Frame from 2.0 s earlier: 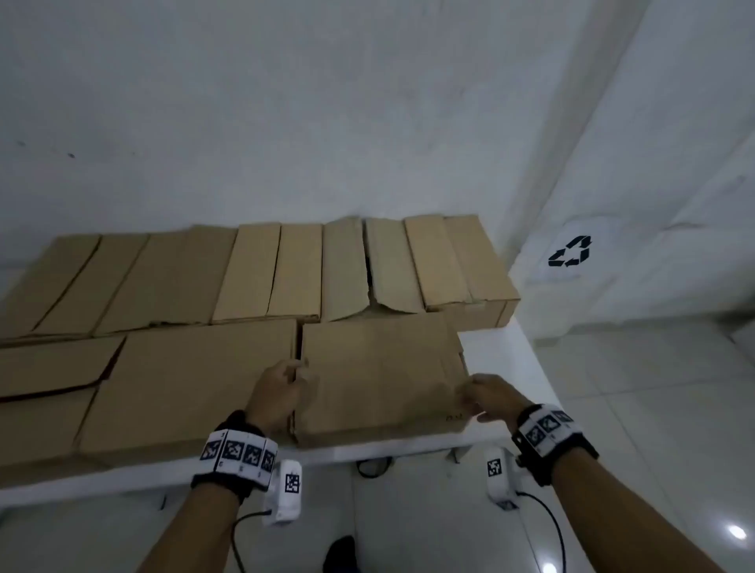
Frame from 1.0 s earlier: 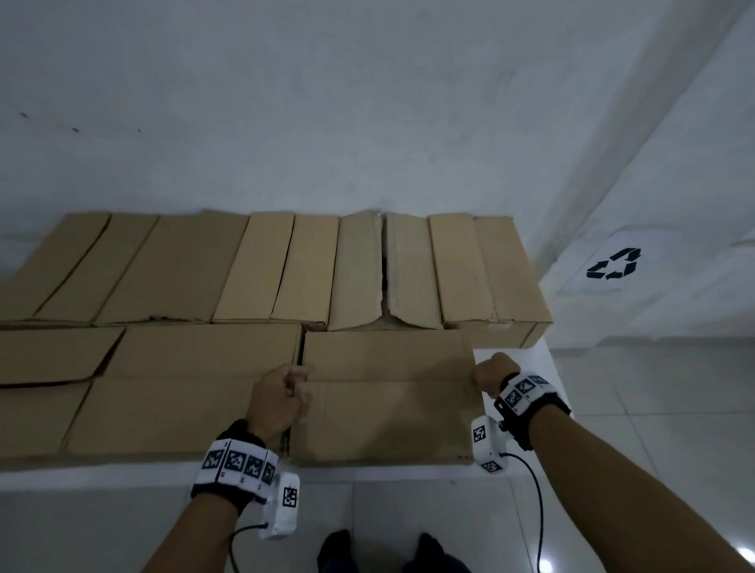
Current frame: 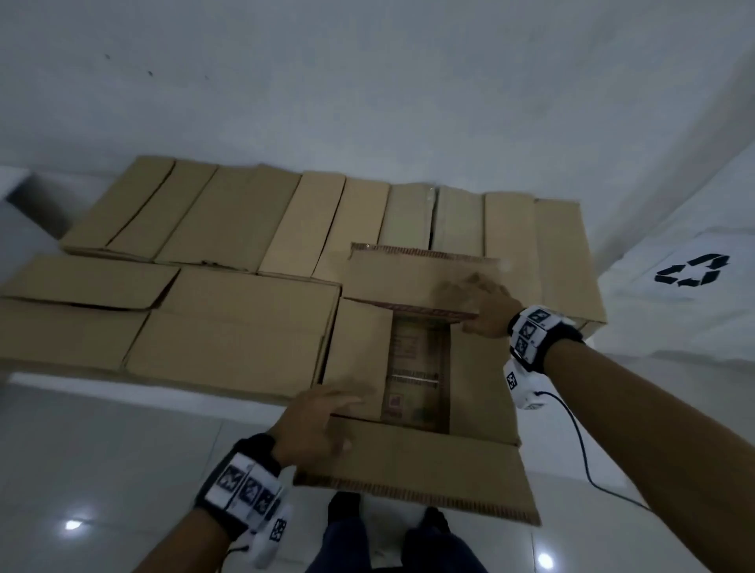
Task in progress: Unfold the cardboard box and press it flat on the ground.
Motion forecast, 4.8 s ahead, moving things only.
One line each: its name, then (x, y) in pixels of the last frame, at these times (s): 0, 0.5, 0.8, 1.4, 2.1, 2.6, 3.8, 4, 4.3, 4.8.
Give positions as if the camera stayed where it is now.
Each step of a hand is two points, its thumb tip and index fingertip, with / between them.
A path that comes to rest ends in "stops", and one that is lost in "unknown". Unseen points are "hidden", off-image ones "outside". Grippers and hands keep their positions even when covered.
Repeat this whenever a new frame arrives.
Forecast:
brown cardboard box with red-striped edges: (418, 376) (420, 372) (421, 370) (419, 373) (458, 380) (479, 387) (468, 393) (471, 403) (477, 408) (497, 405)
left hand: (353, 448)/(367, 398) (361, 427)/(375, 422) (369, 430)/(379, 414) (393, 404)/(387, 401) (313, 389)/(338, 378) (378, 406)/(364, 366) (392, 341)/(366, 311) (409, 311)/(393, 322) (419, 302)/(405, 321) (411, 290)/(400, 312)
right hand: (461, 325)/(457, 281) (459, 336)/(454, 293) (469, 327)/(466, 310) (431, 411)/(449, 402) (596, 398)/(598, 387) (552, 410)/(591, 404) (575, 433)/(571, 411) (575, 445)/(576, 417) (567, 420)/(584, 402) (448, 354)/(434, 361)

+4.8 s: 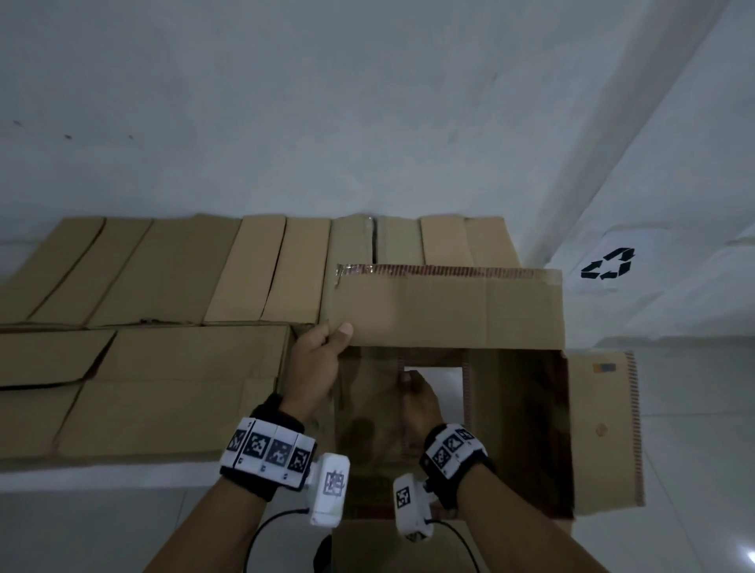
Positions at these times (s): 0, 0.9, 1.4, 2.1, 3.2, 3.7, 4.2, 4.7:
brown cardboard box with red-striped edges: (451, 419) (453, 423) (460, 428) (452, 425) (440, 430) stops
left hand: (350, 322)/(346, 343) (348, 315)/(344, 342) (356, 315)/(363, 332) (341, 339)/(357, 334) (298, 484)/(338, 460) (346, 456)/(341, 405) (355, 450)/(343, 406) (352, 455)/(345, 405)
right hand: (401, 377)/(390, 386) (428, 390)/(430, 395) (478, 401)/(481, 370) (565, 419)/(583, 372) (510, 496)/(489, 471) (427, 486)/(415, 447) (351, 465)/(354, 411) (411, 462)/(427, 415)

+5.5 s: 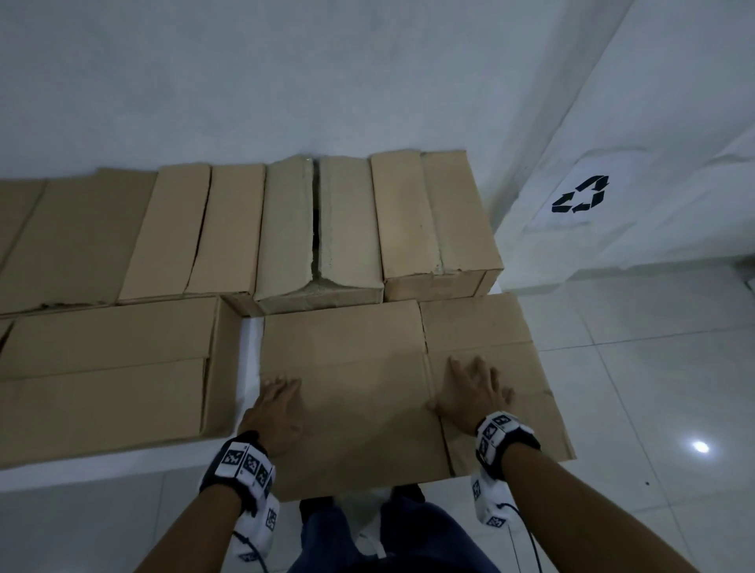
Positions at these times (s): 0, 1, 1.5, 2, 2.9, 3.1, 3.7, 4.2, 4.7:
brown cardboard box with red-striped edges: (401, 392) (390, 395) (375, 398) (400, 412) (657, 465) (705, 431) (686, 378) (581, 371) (536, 364)
left hand: (298, 425)/(293, 375) (303, 373)/(299, 338) (323, 367)/(309, 319) (344, 355)/(328, 333) (573, 388)/(561, 399) (612, 362)/(611, 374) (604, 348)/(607, 355) (550, 393)/(542, 393) (514, 396)/(509, 392)
right hand: (426, 403)/(451, 359) (484, 422)/(494, 399) (403, 469)/(451, 459) (418, 477)/(429, 491) (747, 529)/(743, 515) outside outside/(752, 390) (623, 371)/(612, 354) (577, 375)/(570, 363)

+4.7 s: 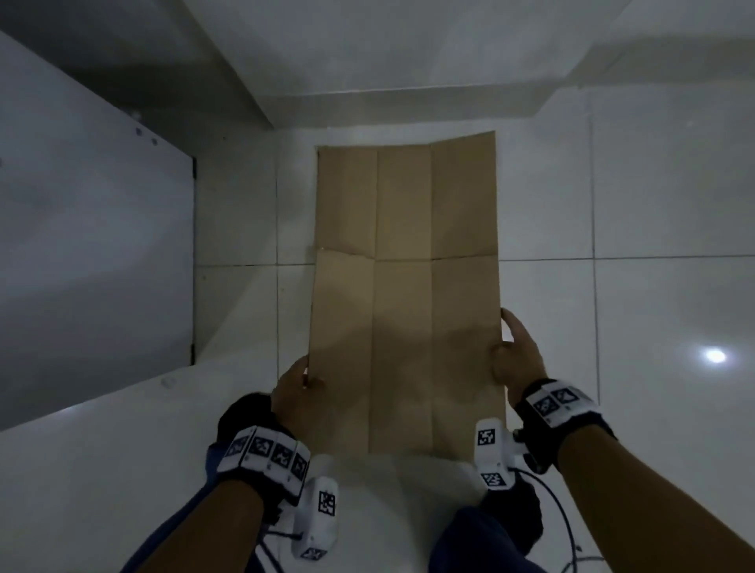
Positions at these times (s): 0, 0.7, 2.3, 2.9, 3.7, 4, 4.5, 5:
brown cardboard box with red-striped edges: (405, 301) (397, 281) stops
left hand: (318, 374)/(321, 358) (295, 379)/(283, 336) unknown
right hand: (501, 343)/(499, 307) (546, 398)/(559, 343) unknown

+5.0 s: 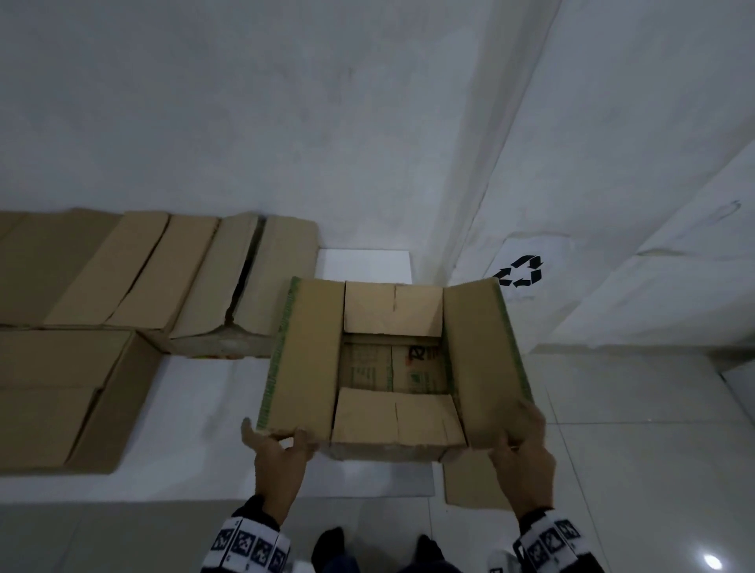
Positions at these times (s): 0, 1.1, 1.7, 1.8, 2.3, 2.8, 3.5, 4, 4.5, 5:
tan cardboard box with green-striped edges: (395, 366) (391, 384) (352, 409) (353, 413) (354, 423) (366, 430) (354, 448) (354, 453) (351, 451) (352, 438)
left hand: (304, 432)/(260, 412) (304, 399)/(297, 395) (309, 426)/(263, 391) (297, 425)/(274, 389) (275, 440)/(296, 392) (280, 428)/(294, 381) (321, 465)/(316, 445) (335, 466)/(318, 451) (327, 456)/(312, 454) (199, 468)/(218, 438)
right hand: (503, 436)/(521, 402) (461, 413)/(450, 388) (382, 505)/(388, 455) (368, 504)/(376, 469) (336, 485)/(347, 475) (335, 489)/(346, 489) (374, 457)/(392, 447) (370, 475)/(380, 449) (383, 471)/(379, 446) (489, 431)/(487, 407)

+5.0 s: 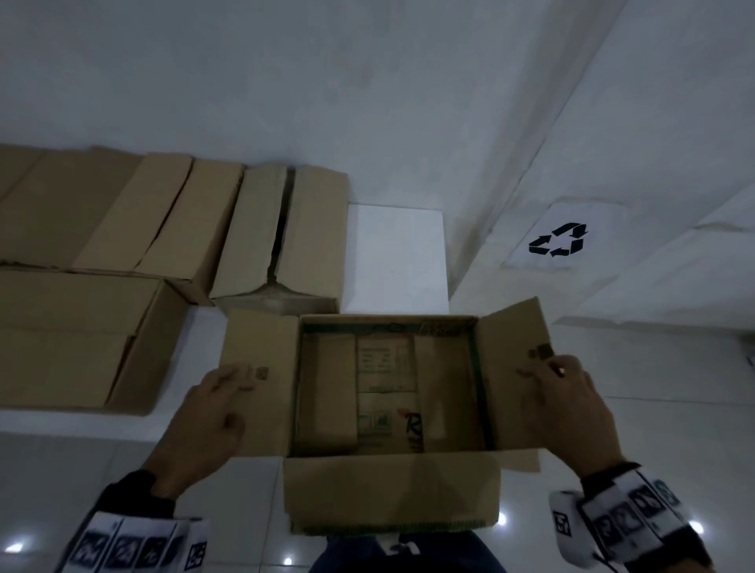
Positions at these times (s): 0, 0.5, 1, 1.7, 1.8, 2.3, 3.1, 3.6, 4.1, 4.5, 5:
tan cardboard box with green-striped edges: (388, 404) (390, 404) (402, 410) (444, 380) (443, 375) (454, 378) (463, 385) (456, 373) (449, 380) (458, 378) (444, 367)
left hand: (234, 420)/(251, 393) (288, 400)/(290, 397) (313, 383)/(288, 365) (365, 285)/(364, 303) (363, 286)/(363, 304) (356, 287)/(367, 295) (351, 284)/(364, 299) (347, 275)/(362, 284) (329, 288)/(344, 288) (345, 306)/(342, 331) (305, 345)/(301, 354)
right hand: (528, 407)/(528, 383) (485, 393)/(488, 388) (509, 410)/(503, 398) (536, 396)/(552, 372) (530, 387)/(554, 366) (399, 349)/(387, 349) (425, 363)/(423, 360) (484, 364)/(478, 334) (493, 353)/(501, 346) (584, 345)/(601, 329) (588, 353)/(587, 349)

